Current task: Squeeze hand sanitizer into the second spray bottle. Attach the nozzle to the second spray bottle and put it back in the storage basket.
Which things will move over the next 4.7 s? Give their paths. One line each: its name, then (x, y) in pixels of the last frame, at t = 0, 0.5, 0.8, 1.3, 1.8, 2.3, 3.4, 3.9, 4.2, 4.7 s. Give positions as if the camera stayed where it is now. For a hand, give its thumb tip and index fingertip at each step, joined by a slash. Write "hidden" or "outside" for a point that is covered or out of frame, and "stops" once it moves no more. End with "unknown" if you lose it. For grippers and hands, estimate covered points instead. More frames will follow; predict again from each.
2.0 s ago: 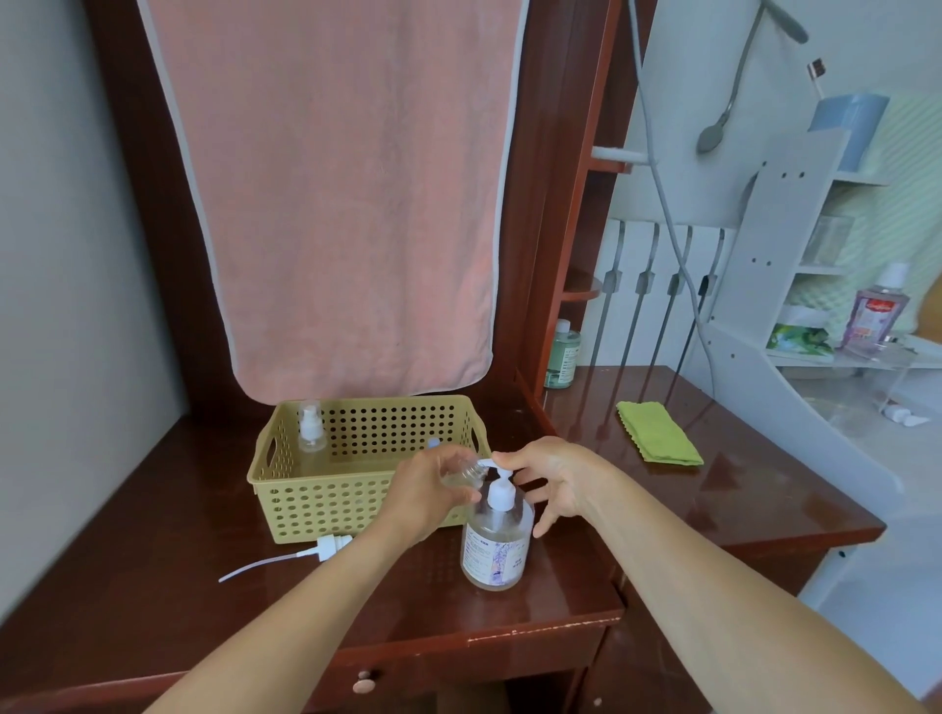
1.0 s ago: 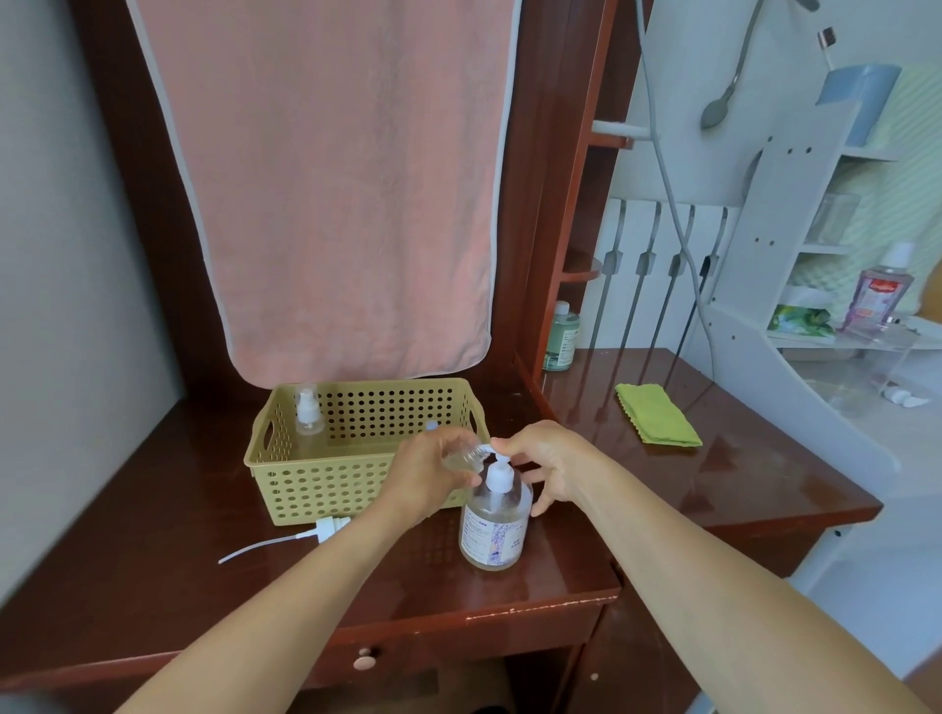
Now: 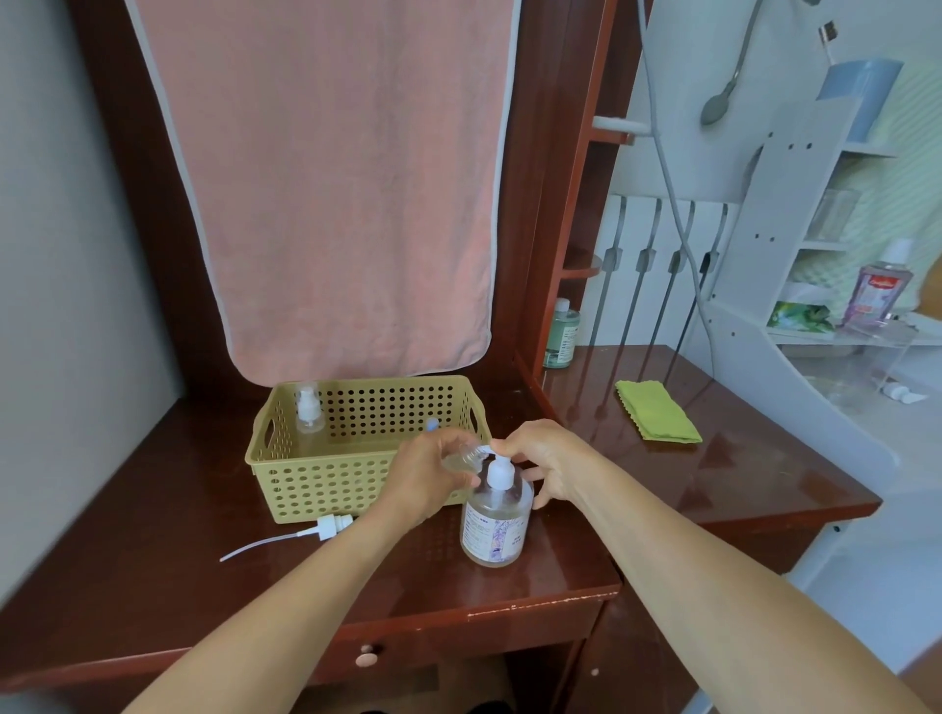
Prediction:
tall clear spray bottle: (453, 470) (453, 468) (453, 466) (454, 465) (454, 464) (454, 465) (456, 468) (438, 477) (376, 437) (236, 524)
left hand: (480, 480)/(483, 449) (481, 477)/(483, 446) (479, 471)/(478, 439) (482, 473)/(483, 443) (482, 472)/(484, 444) (481, 473)/(483, 443) (481, 478)/(483, 451) (466, 456)/(458, 430) (388, 417)/(377, 380) (254, 503)/(245, 462)
right hand: (484, 449)/(498, 444) (487, 446)/(492, 446) (487, 443)/(495, 447) (486, 442)/(493, 448) (488, 445)/(497, 446) (484, 443)/(498, 440) (486, 449)/(496, 448) (488, 433)/(497, 451) (507, 420)/(513, 426) (348, 572)/(336, 550)

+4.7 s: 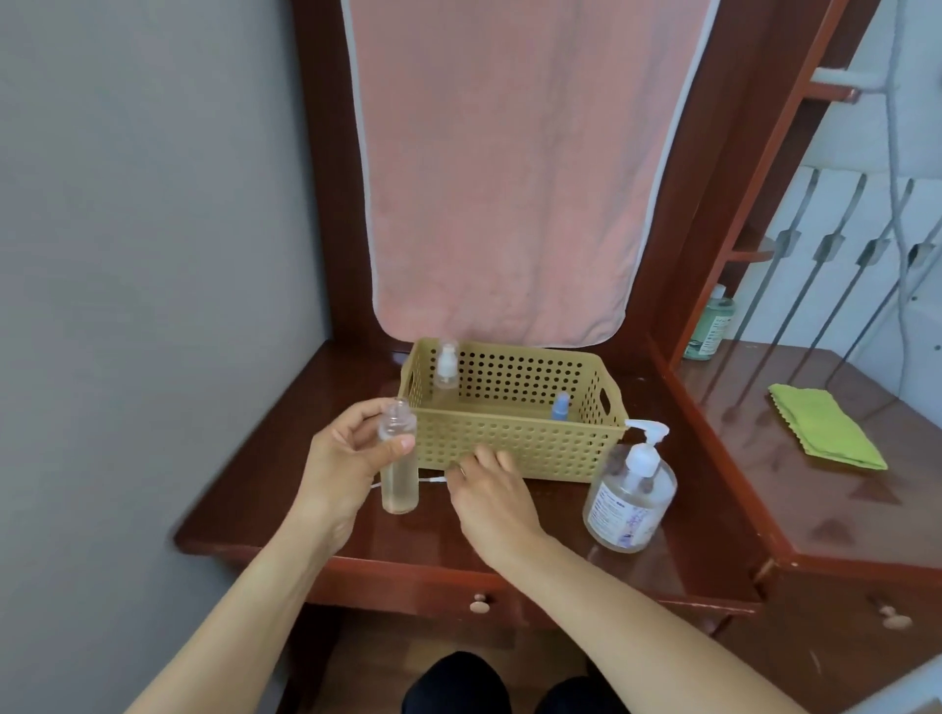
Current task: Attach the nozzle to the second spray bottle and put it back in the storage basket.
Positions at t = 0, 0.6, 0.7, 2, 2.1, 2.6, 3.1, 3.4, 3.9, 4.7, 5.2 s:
tall clear spray bottle: (399, 459) (370, 453) (368, 450) (483, 475) (482, 471) (485, 459) (486, 444) (487, 441) (476, 424) (452, 442) (477, 443)
white spray nozzle with tube: (440, 480) (434, 443) (469, 417) (509, 403) (508, 401) (513, 390) (509, 375) (509, 372) (494, 365) (457, 396) (485, 394)
large clear cap: (496, 493) (496, 493) (496, 493) (496, 493) (496, 493) (496, 493) (496, 493) (496, 493) (496, 493) (495, 487) (525, 352)
left hand: (414, 443)/(409, 405) (394, 442)/(388, 404) (394, 439)/(389, 399) (519, 459)/(492, 399) (520, 455)/(491, 394) (522, 443)/(496, 380) (520, 431)/(494, 369) (519, 426)/(490, 365) (513, 419)/(483, 364) (477, 443)/(453, 408) (502, 443)/(477, 406)
right hand: (475, 523)/(466, 501) (465, 487)/(451, 462) (491, 435)/(470, 414) (495, 419)/(481, 395) (505, 414)/(468, 382) (500, 405)/(479, 384) (495, 393)/(481, 369) (487, 390)/(482, 365) (482, 385)/(475, 365) (494, 482)/(491, 460) (507, 354)/(528, 339)

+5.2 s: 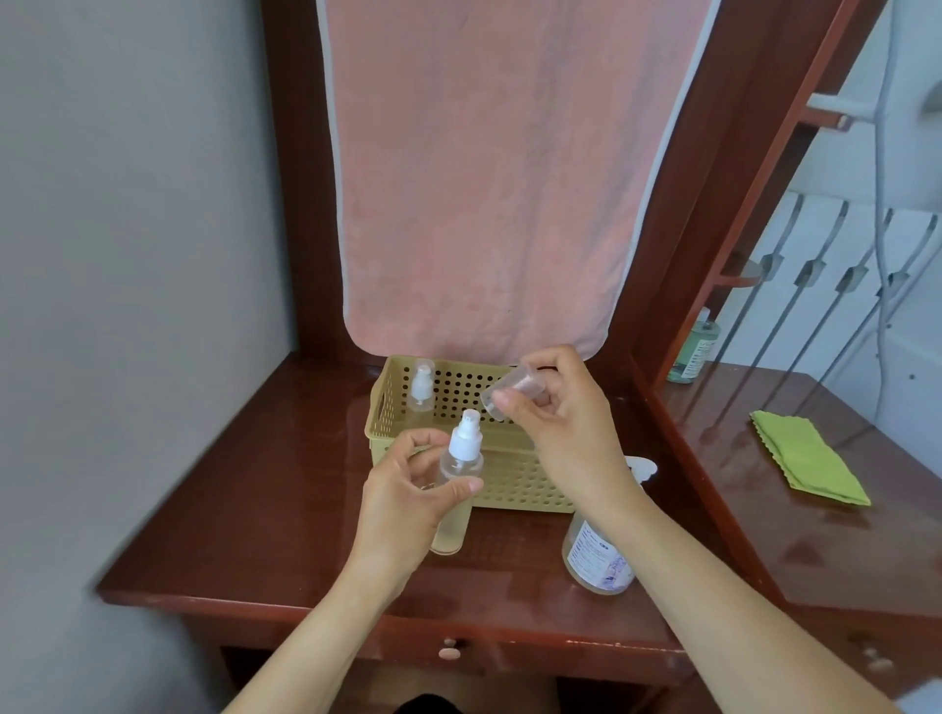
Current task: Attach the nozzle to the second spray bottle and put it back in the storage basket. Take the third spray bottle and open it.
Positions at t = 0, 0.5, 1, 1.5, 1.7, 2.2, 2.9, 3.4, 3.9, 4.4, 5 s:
tall clear spray bottle: (455, 504) (481, 493) (494, 484) (489, 355) (479, 387) (466, 421) stops
white spray nozzle with tube: (465, 437) (499, 417) (513, 409) (514, 296) (488, 342) (471, 387) stops
large clear cap: (512, 392) (506, 402) (517, 400) (518, 287) (491, 334) (473, 380) stops
small clear spray bottle: hidden hidden hidden hidden hidden hidden hidden (536, 453) (537, 397) (482, 521) (434, 512)
blue spray nozzle with tube: (540, 428) (540, 428) (540, 428) (540, 428) (540, 428) (540, 428) (539, 432) (538, 435) (557, 367) (524, 490) (462, 487)
small clear cap: (543, 422) (543, 422) (543, 422) (543, 422) (543, 422) (543, 422) (541, 426) (540, 428) (563, 359) (532, 469) (483, 463)
left hand: (482, 485)/(456, 442) (514, 470)/(476, 412) (532, 448)/(489, 398) (439, 424)/(425, 392) (439, 487)/(440, 464) (447, 493)/(446, 472) (458, 495)/(454, 473) (476, 497)/(474, 475) (485, 461)/(482, 434) (520, 521)/(515, 458) (468, 516)/(466, 457)
right hand: (490, 389)/(514, 373) (484, 414)/(485, 380) (488, 438)/(496, 362) (493, 321)/(510, 265) (480, 358)/(489, 321) (471, 401)/(475, 375) (465, 400)/(480, 352) (538, 449)/(535, 429) (557, 380)/(550, 373) (503, 478)/(522, 469) (461, 469)/(467, 471)

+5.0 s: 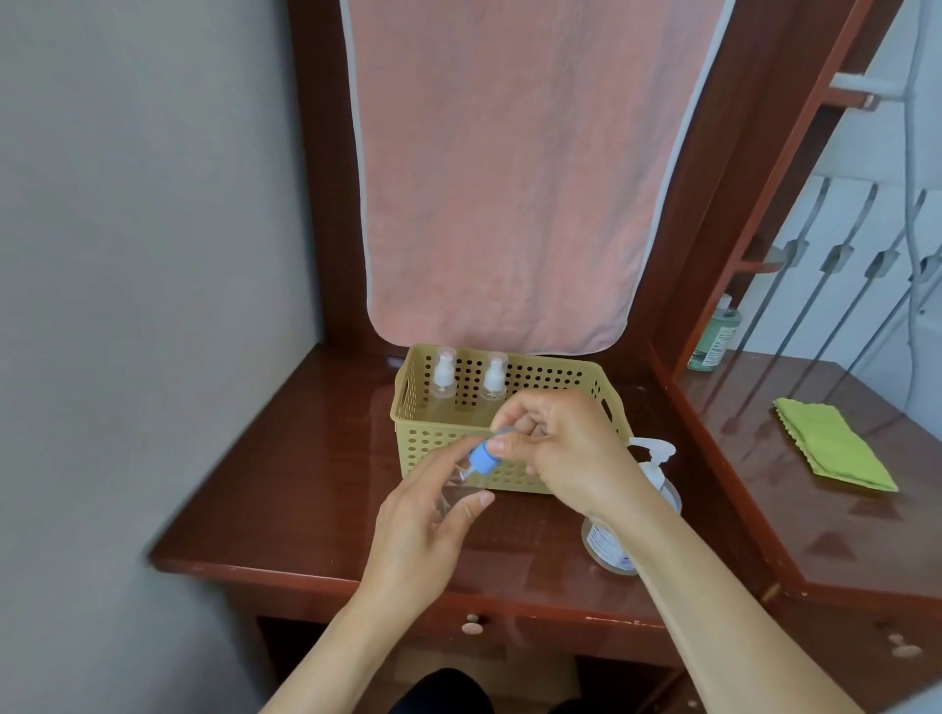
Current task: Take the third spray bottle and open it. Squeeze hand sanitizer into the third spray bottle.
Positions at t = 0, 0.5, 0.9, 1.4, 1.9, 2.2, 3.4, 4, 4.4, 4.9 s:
small clear spray bottle: (456, 487) (414, 486) (427, 499) (485, 512) (489, 500) (493, 491) (424, 477) (560, 452) (593, 448) (595, 448)
blue spray nozzle with tube: (484, 456) (430, 447) (435, 460) (534, 487) (557, 481) (566, 473) (523, 518) (611, 513) stops
small clear cap: (503, 437) (461, 514) (455, 505) stops
left hand: (489, 491)/(487, 436) (442, 488)/(432, 440) (452, 504)/(431, 455) (515, 521)/(509, 484) (528, 509)/(518, 466) (532, 504)/(522, 462) (453, 496)/(441, 454) (580, 471)/(589, 435) (608, 466)/(626, 437) (611, 463)/(623, 427)
right hand: (482, 446)/(488, 448) (471, 512)/(456, 506) (461, 493)/(457, 456) (495, 499)/(492, 469) (502, 484)/(498, 452) (507, 475)/(504, 462) (534, 532)/(512, 519) (688, 422)/(690, 415) (652, 432)/(653, 452) (651, 436)/(654, 457)

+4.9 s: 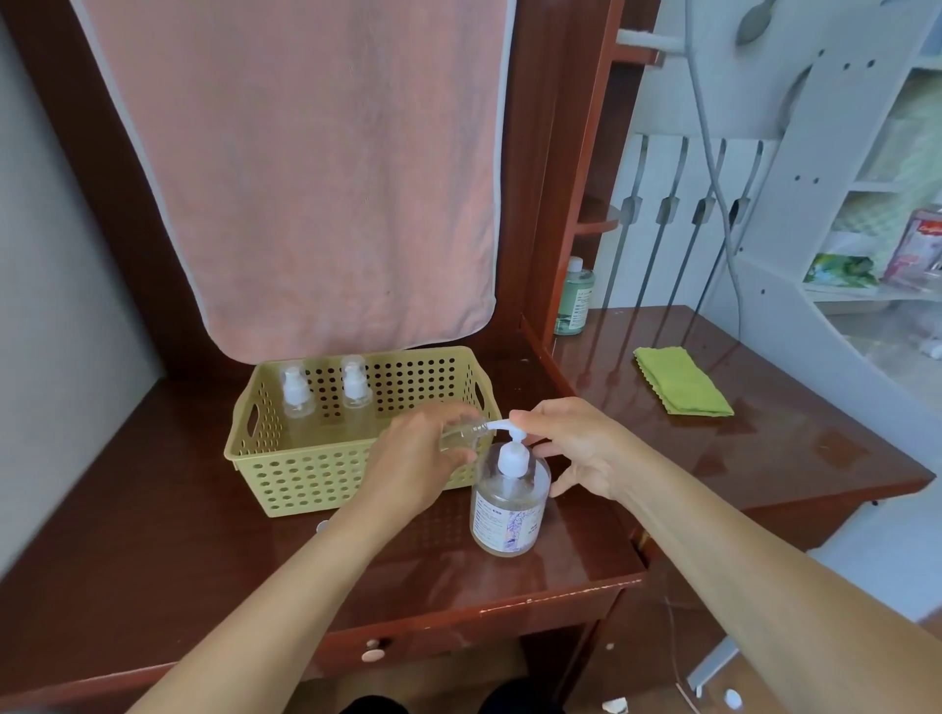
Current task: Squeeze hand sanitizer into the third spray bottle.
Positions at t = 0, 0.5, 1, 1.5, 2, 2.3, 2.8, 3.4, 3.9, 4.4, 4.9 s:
left hand: (476, 452)/(483, 412) (486, 454)/(495, 418) (492, 454)/(501, 418) (494, 456)/(482, 409) (497, 461)/(484, 420) (494, 462)/(481, 416) (496, 462)/(481, 416) (498, 472)/(487, 428) (490, 476)/(481, 427) (485, 474)/(475, 434) (488, 472)/(478, 427)
right hand: (507, 417)/(512, 437) (504, 419)/(512, 437) (501, 419)/(511, 435) (502, 423)/(512, 437) (497, 432)/(506, 442) (495, 427)/(510, 438) (498, 427)/(509, 441) (499, 436)/(505, 449) stops

